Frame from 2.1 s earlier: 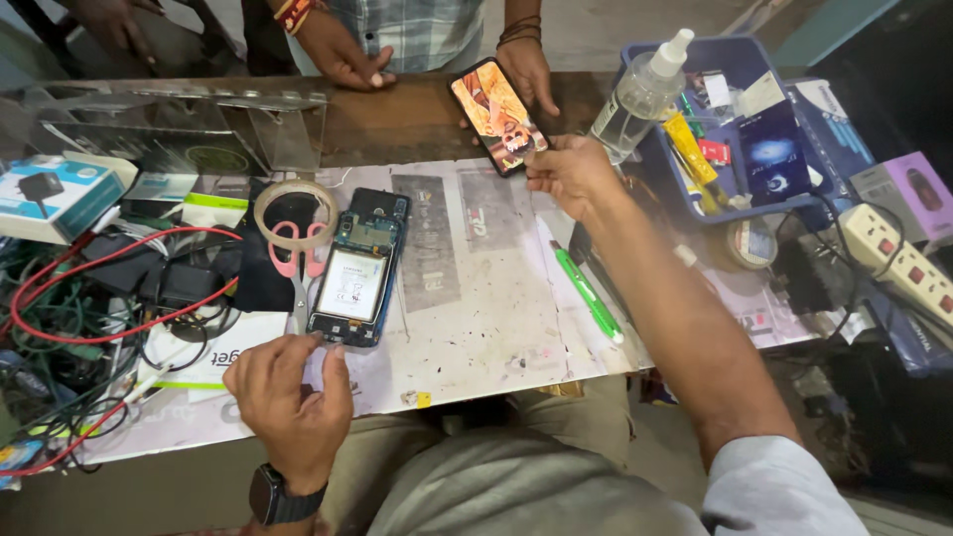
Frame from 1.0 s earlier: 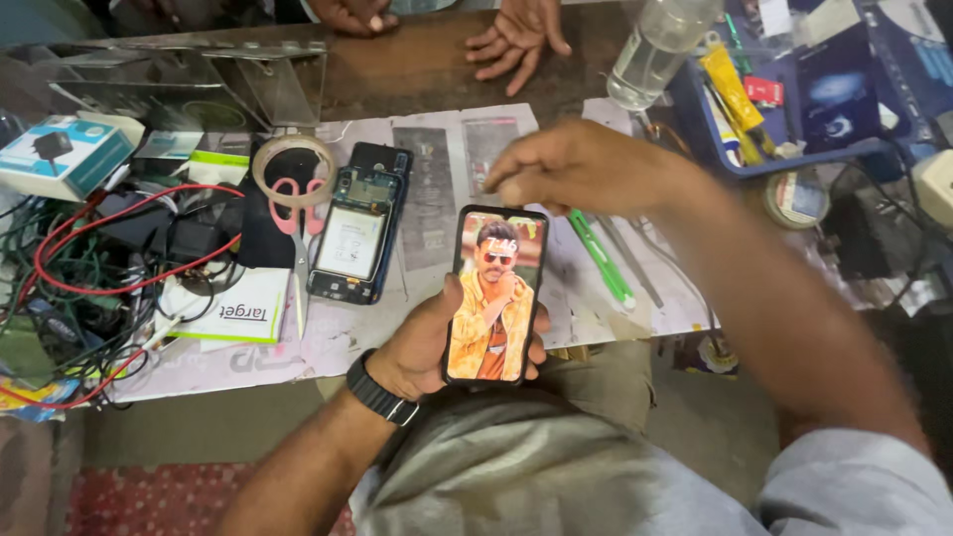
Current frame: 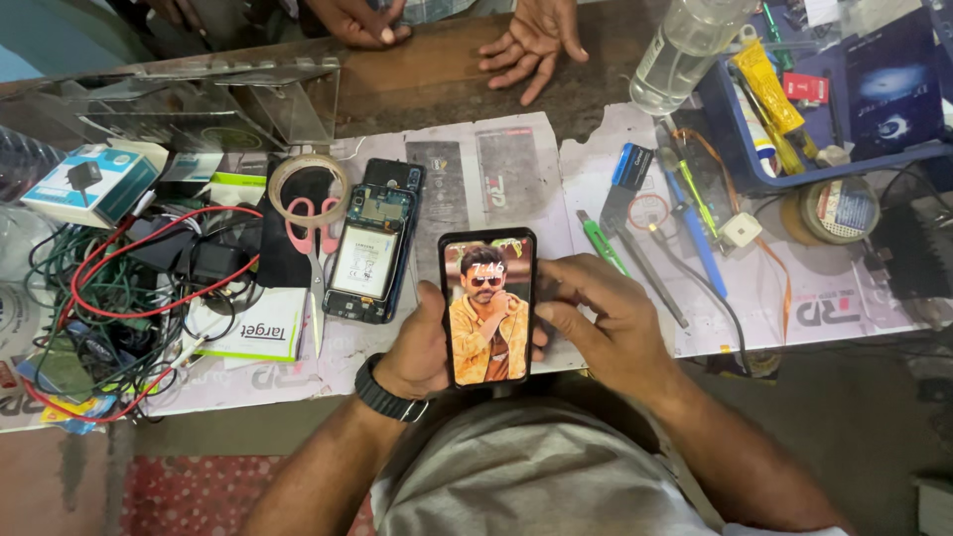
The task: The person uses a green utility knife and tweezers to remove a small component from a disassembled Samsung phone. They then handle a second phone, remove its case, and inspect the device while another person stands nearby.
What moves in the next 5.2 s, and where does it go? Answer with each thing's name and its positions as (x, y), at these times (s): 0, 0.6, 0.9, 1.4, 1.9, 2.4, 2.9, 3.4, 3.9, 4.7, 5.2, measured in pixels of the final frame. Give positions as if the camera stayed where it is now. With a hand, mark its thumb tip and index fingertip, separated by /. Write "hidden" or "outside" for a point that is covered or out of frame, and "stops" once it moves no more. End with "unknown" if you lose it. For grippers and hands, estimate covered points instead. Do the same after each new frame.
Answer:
teal smartphone with black screen: (488, 308) (466, 291) (471, 277) (476, 278) (478, 278) (479, 277) (482, 273) (507, 268) (523, 249) (518, 243) (509, 234)
black phone case: (488, 308) (466, 291) (471, 277) (476, 278) (478, 278) (479, 277) (482, 273) (507, 268) (523, 249) (518, 243) (509, 234)
disassembled Samsung phone: (374, 241) (374, 241) (374, 241) (374, 241) (374, 241) (374, 241) (374, 241) (394, 223) (371, 259) (341, 261) (298, 244)
left hand: (418, 283)/(529, 298) (395, 293)/(506, 260) (405, 280)/(500, 239) (394, 255)/(510, 243) (402, 259)/(513, 245) (403, 252)/(508, 239) (417, 238)/(493, 230) (421, 236)/(391, 170) (400, 214)/(409, 171) (373, 208)/(388, 169) (429, 236)/(421, 191)
right hand: (545, 312)/(541, 264) (496, 389)/(529, 303) (502, 356)/(536, 287) (500, 360)/(537, 289) (498, 355)/(538, 287) (499, 358)/(538, 288) (519, 343)/(541, 274) (557, 313)/(567, 268) (563, 299)/(553, 241) (557, 287)/(551, 228) (548, 280)/(544, 222)

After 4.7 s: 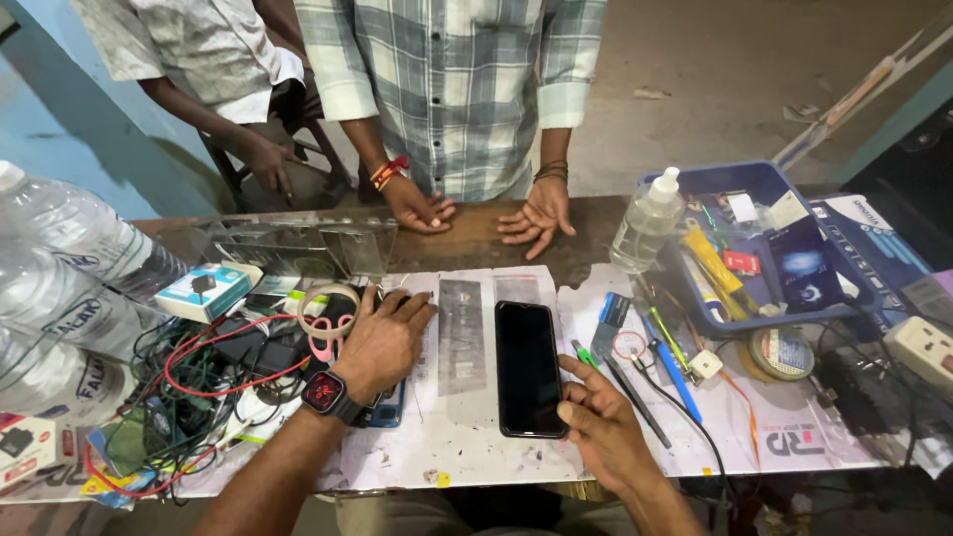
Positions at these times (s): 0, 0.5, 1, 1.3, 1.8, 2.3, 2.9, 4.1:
teal smartphone with black screen: (529, 369) (522, 361) (520, 361) (529, 359) (526, 363) (528, 363) (531, 366) (511, 395)
black phone case: (529, 369) (522, 361) (520, 361) (529, 359) (526, 363) (528, 363) (531, 366) (511, 395)
disassembled Samsung phone: (387, 372) (370, 348) stops
left hand: (416, 334)/(431, 306) (460, 353)/(457, 320) (399, 339)/(443, 339) (375, 340)/(438, 335) (371, 341)/(433, 335) (372, 346)/(434, 339) (366, 348)/(437, 338) (486, 381)/(485, 368)
right hand: (560, 406)/(556, 360) (553, 401)/(550, 355) (549, 399)/(547, 353) (562, 396)/(555, 354) (558, 398)/(551, 357) (561, 396)/(554, 355) (566, 396)/(556, 356) (543, 436)/(553, 379)

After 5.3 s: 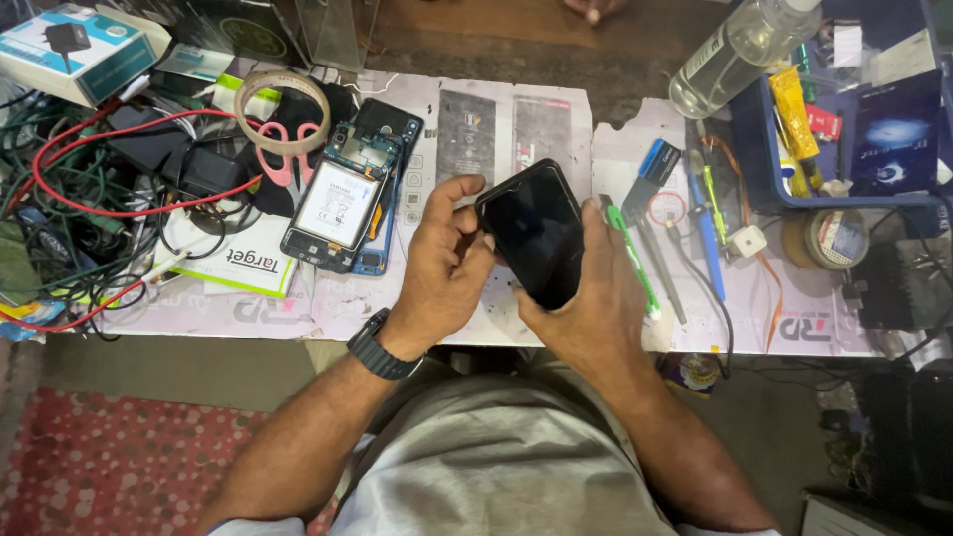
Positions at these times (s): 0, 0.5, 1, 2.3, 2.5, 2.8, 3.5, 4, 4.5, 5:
teal smartphone with black screen: (536, 234) (530, 236) (534, 236) (527, 232) (549, 209) (560, 205) (570, 192) (572, 203) (572, 201) (580, 198)
black phone case: (536, 234) (527, 236) (530, 233) (509, 228) (521, 210) (531, 213) (530, 205) (538, 211) stops
left hand: (490, 240)/(483, 180) (490, 236)/(480, 189) (486, 225)/(470, 164) (521, 219)/(516, 147) (556, 227)/(521, 147) (581, 239)/(533, 145) (597, 229)/(550, 126) (601, 233)/(540, 128) (599, 229)/(543, 135) (596, 222)/(545, 138)
right hand: (522, 291)/(594, 199) (521, 293)/(587, 201) (524, 296)/(588, 206) (529, 274)/(550, 210) (566, 247)/(580, 177) (584, 241)/(582, 175) (589, 225)/(592, 190) (595, 227)/(602, 203) (599, 228)/(602, 203) (596, 220)/(601, 194)

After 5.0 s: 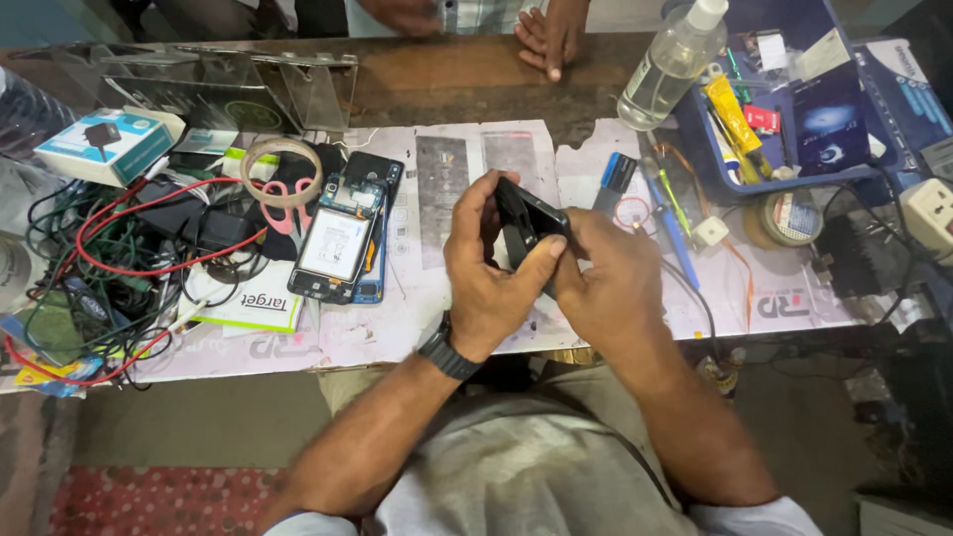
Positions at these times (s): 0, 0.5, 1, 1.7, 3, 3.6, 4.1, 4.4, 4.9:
teal smartphone with black screen: (536, 220) (502, 232) (535, 218) (522, 246) (487, 245) (496, 249) (492, 240) (491, 244) (491, 254)
black phone case: (518, 241) (488, 233) (473, 247) (249, 246) stops
left hand: (554, 240)/(499, 174) (502, 234)/(484, 212) (426, 207)/(424, 179) (309, 166)/(299, 120) (422, 191)/(521, 207) (430, 194)/(515, 209) (434, 190)/(522, 214) (427, 192)/(518, 206) (434, 208)/(522, 219)
right hand: (553, 237)/(552, 214) (525, 264)/(520, 223) (540, 226)/(548, 209) (552, 203)/(545, 180) (515, 334)/(537, 278) (520, 332)/(542, 289) (518, 319)/(536, 275) (515, 322)/(538, 275) (504, 336)/(525, 289)

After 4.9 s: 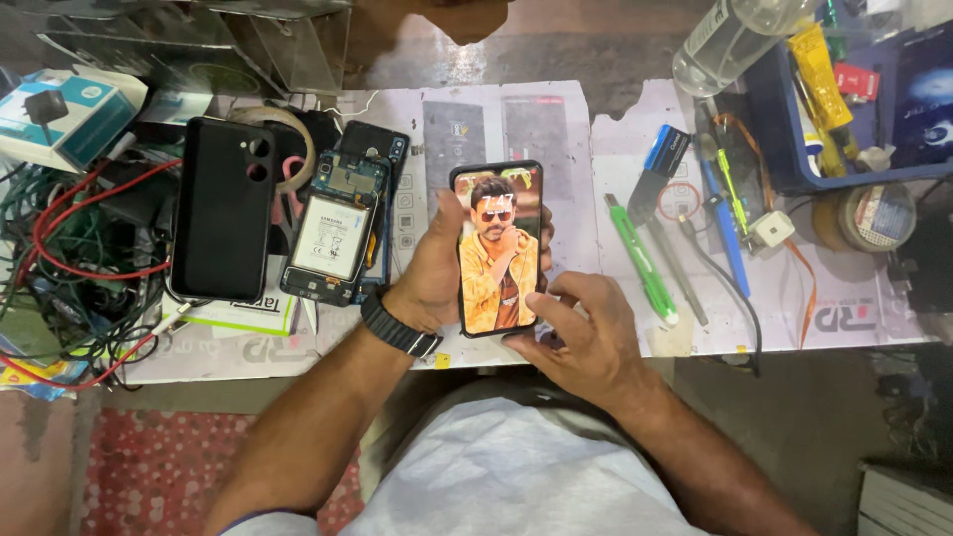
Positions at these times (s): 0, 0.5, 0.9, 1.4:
teal smartphone with black screen: (499, 249) (521, 264) (513, 258) (510, 239)
green utility knife: (640, 259) (640, 259) (619, 245) (727, 213)
left hand: (433, 191)/(539, 203) (516, 213)/(531, 205) (515, 202)/(488, 173) (487, 287)/(467, 260)
right hand: (508, 340)/(536, 297) (518, 355)/(557, 294) (639, 278)/(663, 273) (756, 232)/(771, 210)

